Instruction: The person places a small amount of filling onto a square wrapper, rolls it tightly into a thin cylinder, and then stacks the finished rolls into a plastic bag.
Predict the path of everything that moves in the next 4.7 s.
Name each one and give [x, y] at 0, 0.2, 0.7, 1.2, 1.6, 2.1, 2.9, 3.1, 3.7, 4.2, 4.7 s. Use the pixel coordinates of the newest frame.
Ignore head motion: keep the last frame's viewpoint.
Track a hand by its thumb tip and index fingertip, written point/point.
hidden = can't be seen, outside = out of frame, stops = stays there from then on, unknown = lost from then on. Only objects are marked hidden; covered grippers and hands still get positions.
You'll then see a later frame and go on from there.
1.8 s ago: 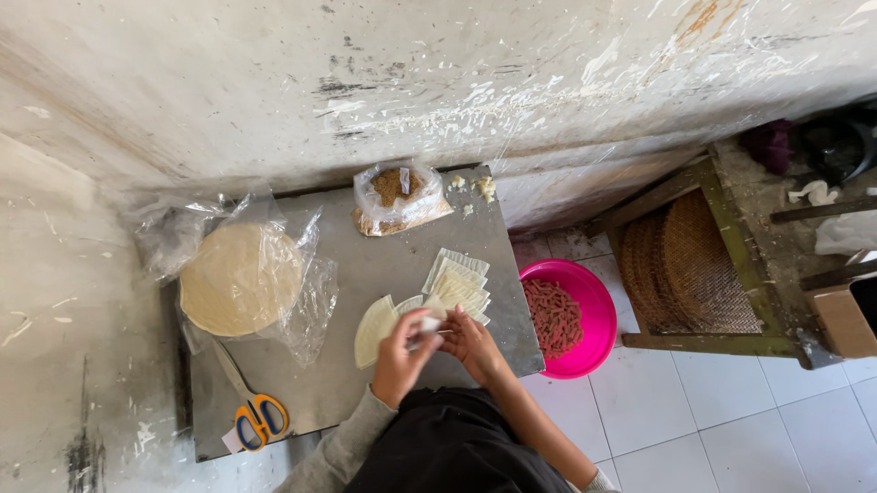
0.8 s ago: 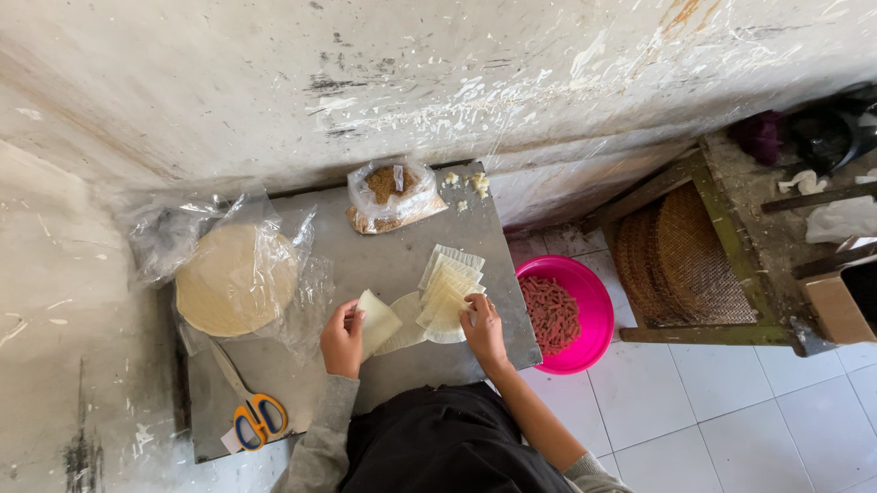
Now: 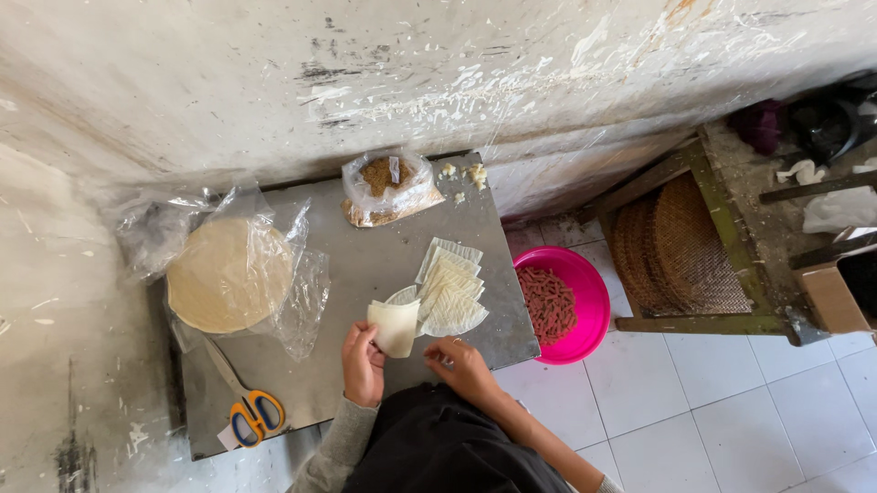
pale quarter-circle wrapper: [452, 315] [450, 313] [465, 301] [463, 333] [472, 364] [461, 315] [454, 309] [455, 311] [446, 342] [449, 345] [450, 327]
pale quarter-circle wrapper: [393, 327] [389, 326] [397, 334] [407, 328] [414, 332] [407, 331] [400, 327] [407, 324] [408, 328] [388, 327] [397, 327]
left hand: [370, 329]/[376, 325] [360, 325]/[366, 323] [369, 323]/[373, 323] [380, 315]/[384, 316] [386, 316]/[389, 314] [378, 319]/[386, 312] [375, 314]/[383, 300] [378, 314]/[391, 303] [393, 321]/[397, 307] [373, 319]/[364, 300] [382, 321]/[383, 312]
right hand: [432, 361]/[430, 351] [442, 343]/[441, 332] [490, 302]/[485, 300] [489, 314]/[467, 298] [488, 366]/[488, 322] [476, 310]/[474, 295] [457, 326]/[446, 310] [452, 332]/[444, 309] [454, 337]/[458, 318] [450, 339]/[454, 327] [458, 312]/[466, 301]

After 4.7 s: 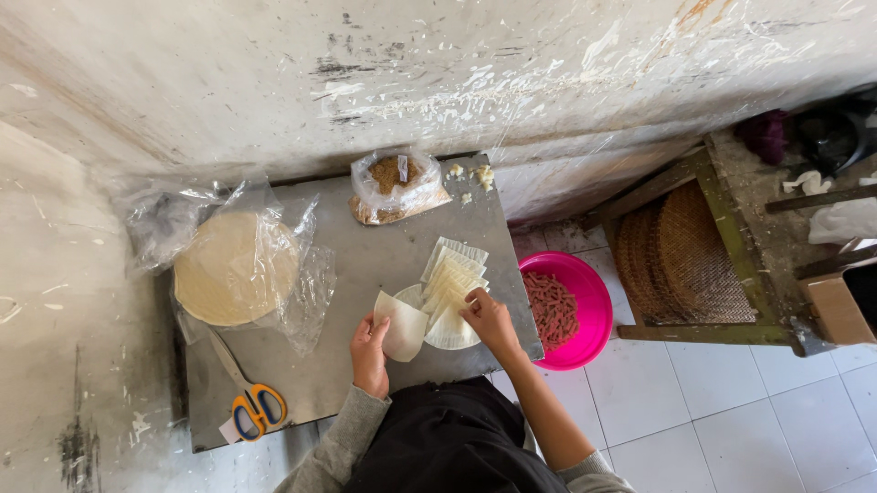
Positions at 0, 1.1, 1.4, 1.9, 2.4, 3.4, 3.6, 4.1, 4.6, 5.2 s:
pale quarter-circle wrapper: [400, 326] [449, 339] [445, 346] [450, 336] [449, 336] hidden hidden hidden hidden hidden
pale quarter-circle wrapper: [411, 296] [411, 296] [411, 296] [411, 296] [408, 314] [469, 345] [473, 344] [526, 360] [532, 333] [481, 335]
left hand: [385, 320]/[386, 311] [422, 345]/[403, 307] [428, 342]/[422, 313] [392, 319]/[375, 311] [390, 314]/[377, 313] [446, 348]/[435, 340] [446, 347]/[435, 339] [468, 367]/[454, 348] [468, 341]/[492, 320] [464, 342]/[465, 315]
right hand: [460, 313]/[469, 301] [482, 325]/[460, 322] [464, 344]/[452, 338] [464, 329]/[473, 314] [455, 329]/[465, 313] [473, 345]/[487, 332] [474, 345]/[489, 335] [535, 349]/[539, 334] [504, 354]/[506, 335] [496, 332]/[492, 322]

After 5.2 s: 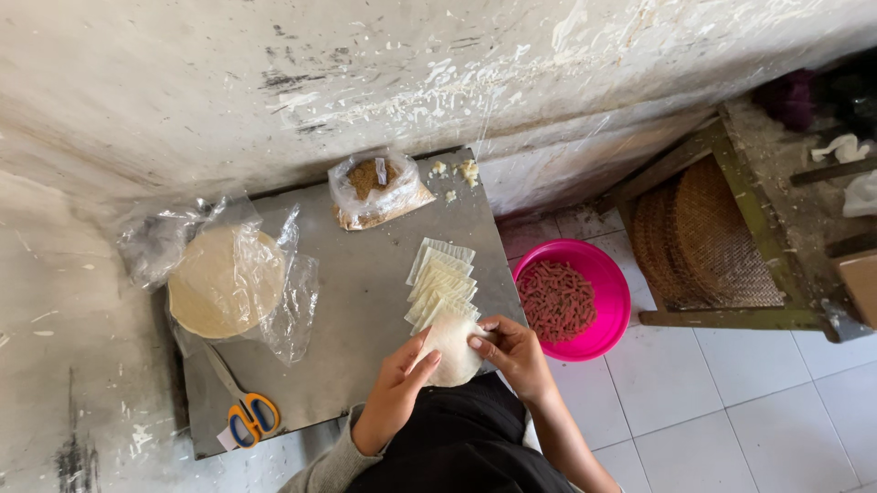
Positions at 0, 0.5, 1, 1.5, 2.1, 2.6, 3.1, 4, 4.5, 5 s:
left hand: [436, 354]/[441, 325] [433, 352]/[421, 342] [433, 355]/[424, 341] [440, 349]/[430, 336] [437, 341]/[429, 329] [437, 339]/[429, 327] [438, 341]/[430, 330] [434, 342]/[430, 332] [430, 335]/[430, 329] [461, 339]/[422, 303]
right hand: [477, 341]/[474, 331] [465, 350]/[472, 343] [466, 353]/[475, 335] [494, 203]/[482, 188] [492, 182]/[470, 169] [492, 174]/[469, 165] [492, 174]/[469, 159] [477, 283]/[450, 300] [473, 306]/[453, 315] [466, 357]/[457, 309]

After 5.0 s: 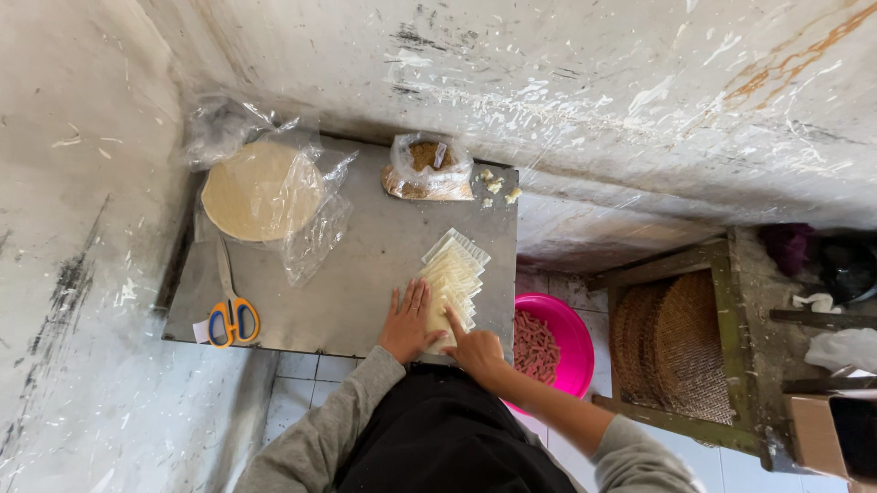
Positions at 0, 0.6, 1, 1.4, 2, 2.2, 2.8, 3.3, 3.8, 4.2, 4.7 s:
right hand: [443, 352]/[452, 306] [441, 304]/[458, 292] [442, 307]/[460, 290] [446, 288]/[464, 273] [446, 280]/[465, 267] [440, 298]/[458, 277] [439, 296]/[454, 276] [461, 272]/[474, 247] [511, 189]/[535, 193] [498, 220]/[529, 210] [506, 200]/[527, 189]

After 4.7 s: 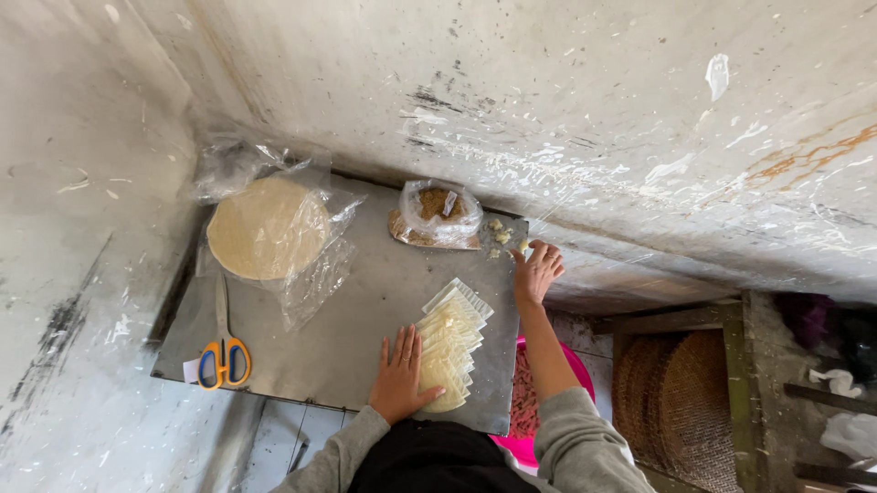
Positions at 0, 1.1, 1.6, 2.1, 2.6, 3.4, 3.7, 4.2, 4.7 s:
right hand: [512, 252]/[534, 244] [522, 236]/[544, 242] [509, 249]/[541, 251] [446, 317]/[483, 266] [457, 310]/[480, 262] [464, 296]/[480, 238] [444, 291]/[475, 250] [456, 278]/[489, 242] [492, 257]/[523, 236]

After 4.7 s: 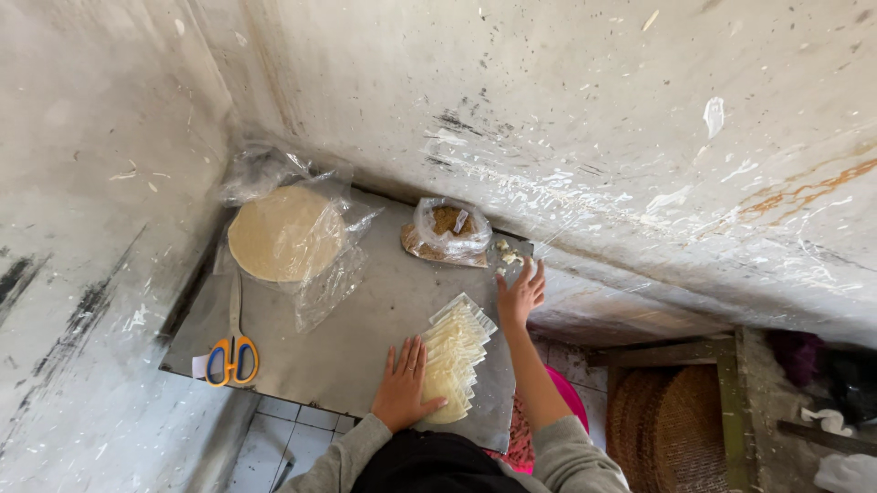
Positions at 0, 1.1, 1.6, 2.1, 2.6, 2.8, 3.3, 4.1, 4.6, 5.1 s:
right hand: [496, 276]/[527, 257] [456, 323]/[492, 269] [460, 311]/[495, 266] [457, 320]/[482, 272] [461, 290]/[495, 254] [449, 313]/[481, 275] [453, 325]/[486, 291] [441, 316]/[474, 273] [452, 336]/[484, 306] [444, 387]/[470, 326]

